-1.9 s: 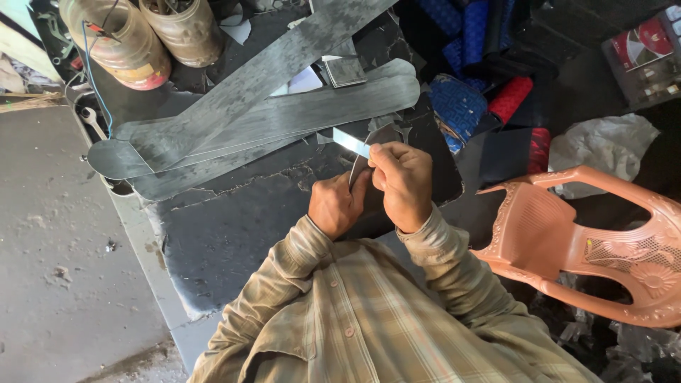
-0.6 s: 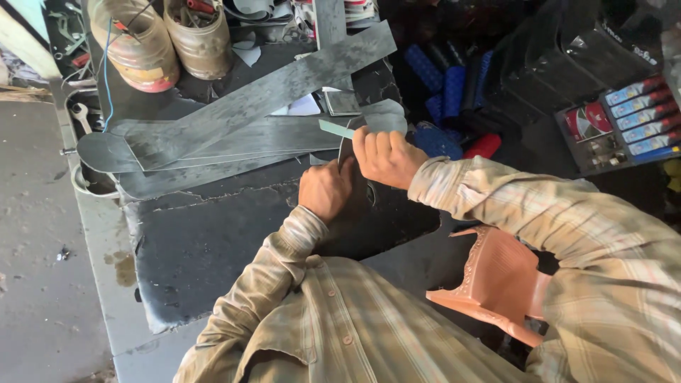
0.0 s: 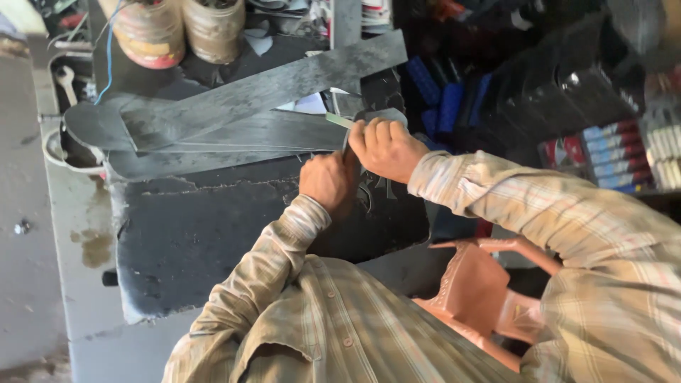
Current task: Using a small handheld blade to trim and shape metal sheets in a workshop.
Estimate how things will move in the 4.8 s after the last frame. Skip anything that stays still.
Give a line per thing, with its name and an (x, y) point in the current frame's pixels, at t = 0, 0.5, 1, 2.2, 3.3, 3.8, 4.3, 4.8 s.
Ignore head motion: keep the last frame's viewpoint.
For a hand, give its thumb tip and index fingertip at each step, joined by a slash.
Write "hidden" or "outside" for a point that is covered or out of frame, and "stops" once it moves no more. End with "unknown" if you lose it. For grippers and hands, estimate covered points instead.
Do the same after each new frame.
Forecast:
small blade with yellow handle: (346, 123) (351, 121) (365, 130) (407, 152) (403, 160) (402, 152) (394, 147) (391, 149)
long flexible grey metal strip: (351, 176) (353, 184) (358, 200) (342, 199) (357, 198) (363, 198) (364, 198) (365, 203)
left hand: (353, 155)/(343, 172) (355, 149)/(346, 165) (361, 161)/(349, 176) (345, 162)/(331, 184) (365, 174)/(344, 190) (367, 176)/(346, 191) (365, 178)/(342, 199) (365, 182)/(344, 205)
right hand: (366, 132)/(367, 120) (373, 125)/(372, 116) (385, 138)/(380, 127) (400, 155)/(402, 157) (357, 168)/(384, 154) (357, 169)/(381, 149) (355, 173)/(376, 150) (362, 177)/(379, 159)

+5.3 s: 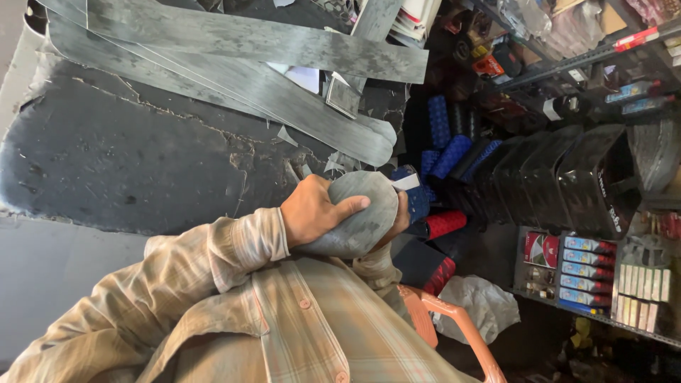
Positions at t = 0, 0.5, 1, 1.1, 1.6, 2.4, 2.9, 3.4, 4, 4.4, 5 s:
small blade with yellow handle: (404, 183) (411, 173) (405, 104) (422, 90) (271, 164) (287, 176) (279, 175) (282, 170) (285, 162) (298, 154) (270, 137)
long flexible grey metal strip: (354, 220) (354, 210) (370, 149) (368, 144) (157, 261) (144, 237) (170, 203) (172, 185) (181, 161) (255, 167) (259, 149)
left hand: (365, 204)/(331, 216) (367, 191)/(329, 194) (360, 210)/(325, 110) (352, 212)/(330, 96) (267, 193)/(266, 191) (282, 202)/(275, 191) (272, 201)/(268, 190) (269, 189)/(265, 185) (272, 176)/(274, 168) (272, 150)/(268, 156) (253, 154)/(242, 163)
right hand: (375, 200)/(379, 186) (372, 185)/(392, 172) (380, 128)/(404, 113) (409, 117)/(420, 102) (280, 164)/(281, 159) (282, 191)/(287, 184) (269, 191)/(279, 179) (272, 184)/(282, 177) (275, 177)/(284, 177) (293, 157)/(286, 159) (281, 142)/(283, 140)

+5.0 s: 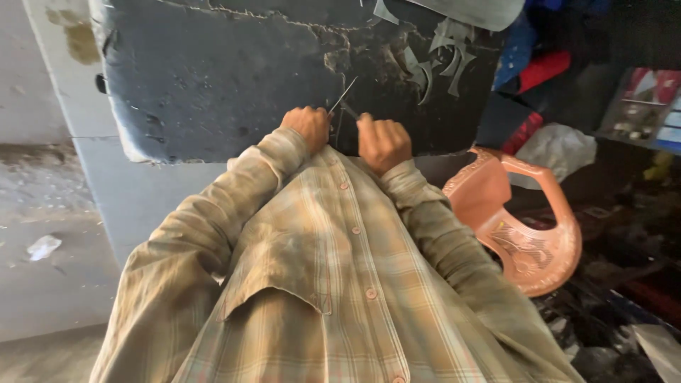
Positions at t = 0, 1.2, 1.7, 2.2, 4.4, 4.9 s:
small blade with yellow handle: (352, 113) (471, 76) (380, 108) (391, 104) (420, 147) (330, 106)
long flexible grey metal strip: (336, 104) (317, 122) (290, 134) (325, 173) (239, 69) (120, 107)
left hand: (331, 114)/(320, 123) (312, 114)/(301, 117) (280, 116)/(288, 102) (309, 168)/(303, 103) outside/(151, 13) (253, 86)/(233, 66)
right hand: (366, 118)/(368, 114) (470, 86)/(469, 92) (384, 118)/(373, 121) (394, 109)/(384, 110) (421, 144)/(424, 131) (333, 109)/(330, 110)

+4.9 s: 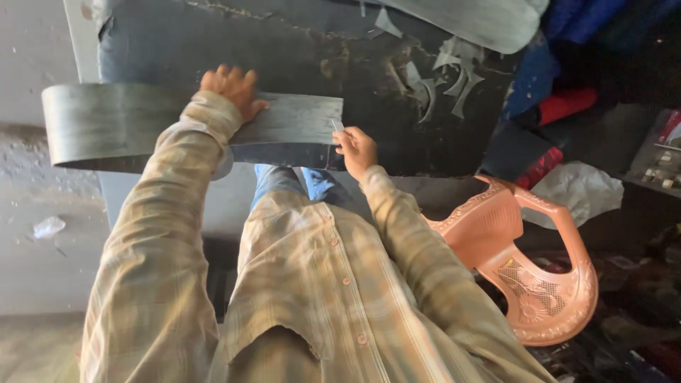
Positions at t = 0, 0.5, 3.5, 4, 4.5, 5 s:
small blade with yellow handle: (339, 129) (361, 121) hidden (325, 119) hidden hidden
long flexible grey metal strip: (138, 117) (152, 149) hidden (155, 98) (172, 92) (187, 88)
left hand: (267, 105)/(249, 85) (321, 130)/(323, 102) unknown
right hand: (343, 132)/(339, 133) (347, 108)/(346, 104) (339, 91)/(339, 84) (325, 111)/(332, 100) (317, 126)/(327, 119) (302, 130)/(311, 129)

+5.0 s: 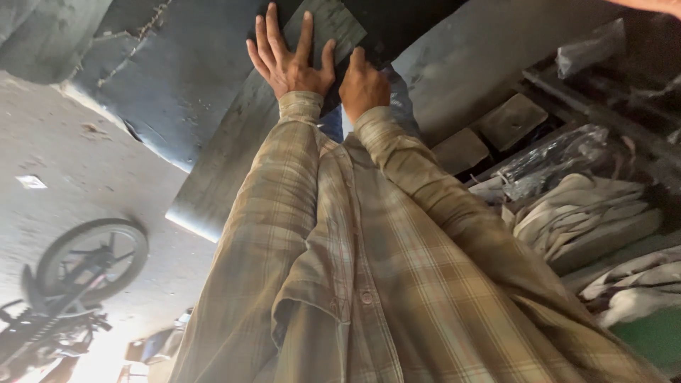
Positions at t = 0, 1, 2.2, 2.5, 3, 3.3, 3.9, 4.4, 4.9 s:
long flexible grey metal strip: (234, 149) (320, 89) (429, 362) (415, 332) (401, 289) (408, 319) (300, 370) (294, 344) (293, 343)
left hand: (333, 43)/(311, 14) (317, 21)/(292, 31) (454, 337)/(451, 305) (419, 288)/(396, 252) (410, 278)/(383, 244) (406, 273)/(376, 248) (420, 273)/(384, 252) (427, 245)/(391, 221) (433, 258)/(402, 233)
right hand: (349, 64)/(357, 53) (385, 68)/(387, 49) (499, 361)/(628, 375) (464, 340)/(543, 355) (430, 257)/(444, 231) (432, 308)/(466, 338) (422, 293)/(413, 314) (419, 272)/(385, 289) (425, 265)/(420, 283)

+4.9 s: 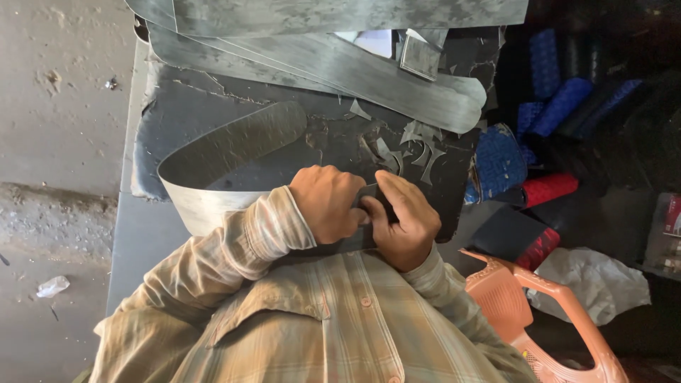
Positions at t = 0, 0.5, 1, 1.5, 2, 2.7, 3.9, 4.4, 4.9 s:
small blade with yellow handle: (334, 192) (334, 192) (334, 192) (334, 192) (334, 192) (334, 192) (404, 147) (405, 144) (514, 139)
long flexible grey metal strip: (202, 207) (205, 205) (204, 204) (226, 202) (229, 202) (343, 171) (354, 171) (358, 172) (387, 196)
curved grey metal offcut: hidden hidden hidden (392, 195) (381, 200) (388, 134) (474, 123) stops
left hand: (360, 218)/(354, 195) (360, 223)/(352, 204) (370, 233)/(357, 222) (376, 225)/(360, 218) (376, 208)/(359, 211) (353, 135)/(334, 126) (377, 114)/(351, 135) (388, 121)/(383, 132) (406, 167)/(401, 160)
right hand: (371, 194)/(384, 174) (373, 194)/(377, 189) (379, 202)/(387, 215) (390, 188)/(394, 212) (384, 184)/(386, 209) (393, 163)/(385, 179) (436, 171)/(426, 180) (440, 166)/(424, 177) (525, 160)/(515, 166)

